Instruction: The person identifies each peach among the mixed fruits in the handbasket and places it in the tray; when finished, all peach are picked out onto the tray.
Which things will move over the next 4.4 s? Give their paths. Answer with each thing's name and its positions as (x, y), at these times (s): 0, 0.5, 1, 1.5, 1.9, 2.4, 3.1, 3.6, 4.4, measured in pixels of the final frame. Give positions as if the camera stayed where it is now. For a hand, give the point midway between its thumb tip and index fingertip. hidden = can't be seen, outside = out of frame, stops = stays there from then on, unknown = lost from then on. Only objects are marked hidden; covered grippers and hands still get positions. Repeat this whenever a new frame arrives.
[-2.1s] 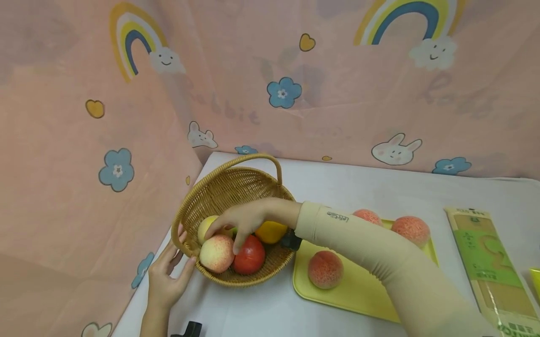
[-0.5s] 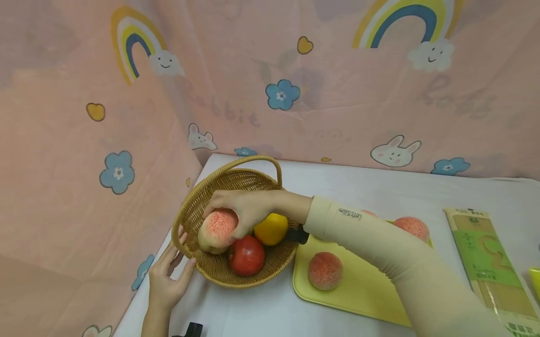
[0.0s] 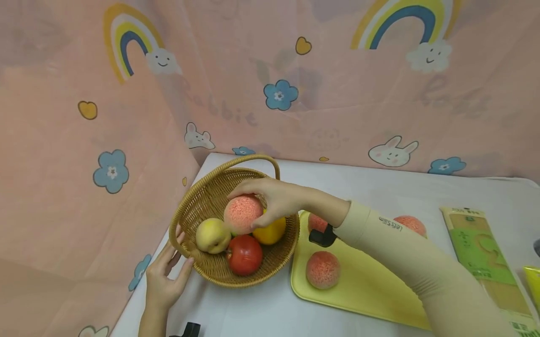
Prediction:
speckled pink peach: (243, 214) (295, 214) (345, 234) (363, 258) (366, 271) (368, 276) (369, 279) stops
right hand: (248, 212) (302, 210) (351, 230) (369, 252) (371, 264) (372, 268) (373, 272) (372, 251) (297, 205)

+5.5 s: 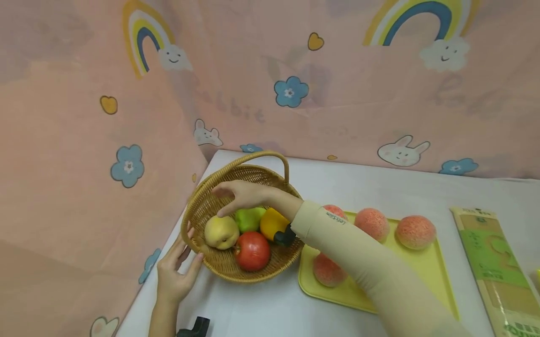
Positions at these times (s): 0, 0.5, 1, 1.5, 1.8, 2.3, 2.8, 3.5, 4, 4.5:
yellow peach with red blush: (221, 231) (221, 231) (222, 235) (222, 233) (215, 219) (235, 209) (282, 208) (381, 232) (425, 270) (429, 284)
right hand: (223, 204) (223, 216) (225, 230) (226, 231) (222, 218) (242, 210) (288, 206) (386, 232) (428, 265) (431, 279)

